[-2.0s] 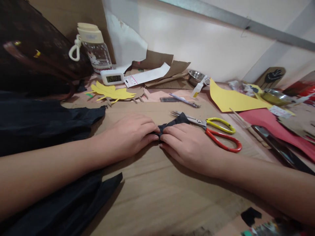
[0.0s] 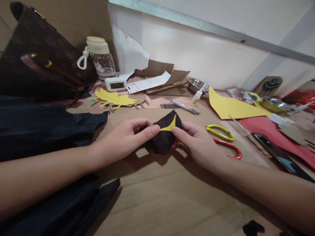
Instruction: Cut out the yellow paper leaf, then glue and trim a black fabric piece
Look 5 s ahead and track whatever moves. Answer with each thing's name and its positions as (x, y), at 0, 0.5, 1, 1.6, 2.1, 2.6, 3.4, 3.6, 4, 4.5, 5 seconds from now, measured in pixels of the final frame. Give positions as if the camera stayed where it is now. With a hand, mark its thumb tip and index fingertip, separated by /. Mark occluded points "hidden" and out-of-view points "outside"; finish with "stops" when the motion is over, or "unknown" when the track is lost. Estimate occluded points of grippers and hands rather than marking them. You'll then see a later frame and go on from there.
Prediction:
small black fabric piece with yellow paper cutout: (165, 132) (163, 132) (163, 133) (164, 132) (164, 134) (163, 135) (163, 136) (163, 136) (163, 135) (159, 144) (155, 145)
left hand: (164, 128)/(161, 138) (159, 134)/(157, 137) (159, 133)/(156, 138) (160, 131)/(157, 137) (160, 135)/(156, 140) (157, 135)/(157, 143) (156, 133)/(153, 140) (157, 131)/(156, 138) (159, 134)/(153, 140) (159, 137)/(154, 145) (157, 139)/(155, 144)
right hand: (168, 129)/(165, 133) (169, 128)/(166, 135) (169, 128)/(168, 135) (169, 133)/(166, 136) (165, 135)/(165, 136) (166, 132)/(165, 137) (166, 130)/(166, 138) (169, 127)/(169, 139) (168, 127)/(168, 138) (176, 118)/(173, 129) (166, 130)/(163, 123)

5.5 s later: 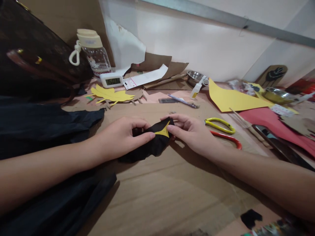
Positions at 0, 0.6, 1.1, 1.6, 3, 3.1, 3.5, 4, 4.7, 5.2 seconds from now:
small black fabric piece with yellow paper cutout: (154, 140) (156, 139) (155, 134) (156, 133) (157, 123) (158, 125) (161, 124) (157, 121) (160, 132) (161, 155)
left hand: (156, 134)/(148, 141) (155, 131)/(153, 137) (154, 128)/(152, 131) (151, 120)/(154, 120) (157, 124)/(159, 125) (157, 125)/(159, 125) (158, 123)/(153, 125) (147, 119)/(143, 123) (155, 142)/(156, 141) (162, 153)/(169, 123)
right hand: (163, 128)/(160, 121) (161, 132)/(161, 127) (160, 134)/(162, 136) (163, 129)/(158, 131) (169, 121)/(166, 108) (166, 123)/(164, 113) (171, 117)/(168, 112) (169, 124)/(168, 135) (161, 152)/(147, 133) (159, 151)/(154, 148)

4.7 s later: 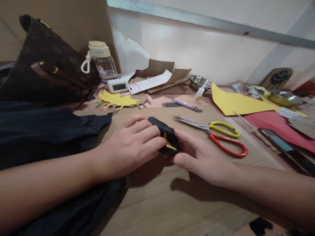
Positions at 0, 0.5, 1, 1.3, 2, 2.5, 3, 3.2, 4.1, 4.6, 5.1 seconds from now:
small black fabric piece with yellow paper cutout: (166, 136) (166, 159) (166, 160) (165, 166) (161, 136) (160, 144) (160, 144) (160, 144) (155, 135) (157, 146) (156, 148)
left hand: (161, 146)/(161, 145) (168, 156)/(173, 127) (166, 153)/(176, 128) (171, 157)/(173, 139) (156, 132)/(155, 134) (165, 136)/(161, 136) (162, 139)/(157, 144) (160, 137)/(159, 144) (158, 128)/(154, 133) (159, 136)/(155, 141) (156, 143)/(160, 135)
right hand: (168, 155)/(153, 137) (164, 154)/(159, 151) (165, 155)/(154, 145) (165, 155)/(153, 143) (165, 134)/(168, 133) (165, 135)/(168, 135) (163, 135)/(169, 134) (165, 136)/(169, 137) (168, 136)/(168, 132) (162, 154)/(169, 141) (163, 163)/(161, 150)

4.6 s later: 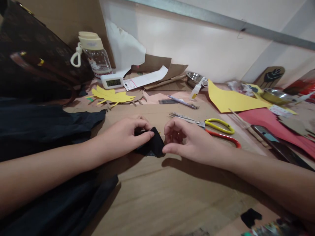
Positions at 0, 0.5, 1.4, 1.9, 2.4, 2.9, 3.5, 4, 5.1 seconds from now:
small black fabric piece with yellow paper cutout: (153, 143) (151, 145) (160, 141) (159, 141) (148, 140) stops
small white glue bottle: (196, 90) (196, 90) (196, 90) (198, 86) (171, 115) (157, 123) (159, 126) (155, 119) (163, 134)
glue bottle cap with loop: (204, 81) (204, 81) (204, 81) (206, 78) (191, 98) hidden hidden (200, 104) hidden
left hand: (155, 133)/(151, 138) (152, 140)/(156, 133) (153, 145)/(157, 145) (152, 146)/(156, 145) (157, 132)/(152, 118) (159, 134)/(158, 121) (160, 136)/(158, 125) (160, 132)/(158, 122) (163, 147)/(166, 134)
right hand: (157, 151)/(165, 138) (159, 160)/(157, 147) (199, 92)/(203, 87) (189, 86)/(190, 86) (159, 124)/(156, 115) (188, 90)/(176, 79) (188, 107)/(182, 116) (199, 99)/(192, 102) (168, 124)/(169, 124)

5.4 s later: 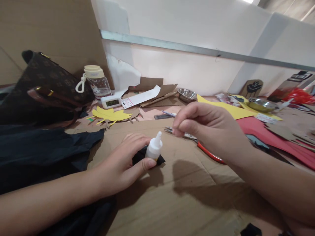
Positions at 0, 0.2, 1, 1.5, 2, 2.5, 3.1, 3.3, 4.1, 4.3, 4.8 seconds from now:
small white glue bottle: (154, 149) (153, 145) (155, 150) (154, 150) (151, 150) (150, 148) (149, 146) (150, 147) (152, 147) (148, 137) (148, 137)
left hand: (155, 161)/(157, 150) (155, 157)/(156, 148) (156, 164)/(158, 152) (156, 163)/(154, 150) (158, 163)/(149, 152) (158, 158)/(148, 150) (156, 154)/(147, 148) (157, 156)/(149, 148) (157, 158)/(153, 152) (153, 147)/(149, 141) (155, 146)/(150, 142)
right hand: (170, 125)/(177, 131) (194, 109)/(194, 123) (168, 182)/(176, 201) (159, 140)/(165, 136) (159, 140)/(161, 142) (166, 138)/(167, 142) outside (170, 179)/(182, 188) (166, 135)/(162, 135) (170, 135)/(167, 133) (170, 156)/(163, 142)

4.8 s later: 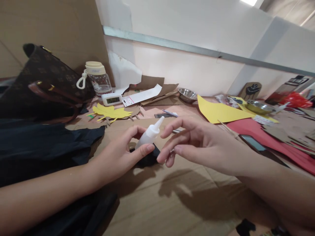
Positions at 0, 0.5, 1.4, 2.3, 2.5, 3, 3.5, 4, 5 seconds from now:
small black fabric piece with yellow paper cutout: (149, 159) (149, 159) (149, 159) (152, 151) (152, 151) stops
small white glue bottle: (150, 135) (150, 134) (152, 129) (164, 126) (169, 124) (169, 129) (168, 132) stops
left hand: (156, 144)/(151, 139) (157, 144)/(151, 139) (153, 142)/(149, 127) (150, 164)/(159, 156) (152, 166)/(156, 156) (154, 166)/(150, 159) (153, 166)/(153, 157) stops
right hand: (172, 153)/(166, 140) (165, 170)/(164, 168) (156, 137)/(150, 124) (167, 120)/(170, 127) (170, 114)/(176, 125) (166, 120)/(172, 130) (164, 121)/(172, 133) stops

